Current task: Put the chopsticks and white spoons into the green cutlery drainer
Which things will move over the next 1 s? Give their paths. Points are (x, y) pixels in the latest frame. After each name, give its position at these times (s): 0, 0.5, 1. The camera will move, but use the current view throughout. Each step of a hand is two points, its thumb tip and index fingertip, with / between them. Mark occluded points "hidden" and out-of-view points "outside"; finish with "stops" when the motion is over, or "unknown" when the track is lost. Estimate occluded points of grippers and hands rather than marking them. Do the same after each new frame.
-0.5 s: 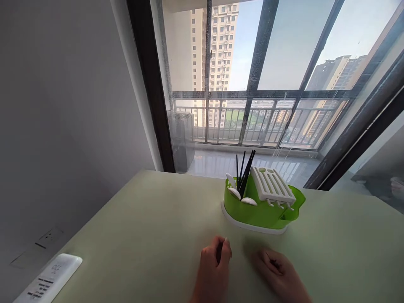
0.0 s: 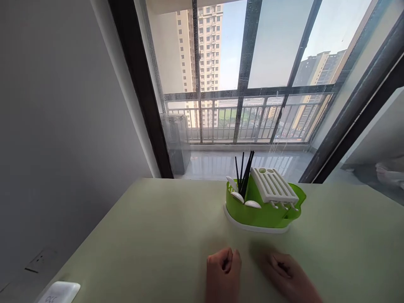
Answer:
left hand: (239, 248)/(225, 270) (237, 254)/(223, 267) (234, 255)/(220, 263)
right hand: (261, 259)/(284, 275) (255, 256)/(279, 270) (253, 252)/(276, 265)

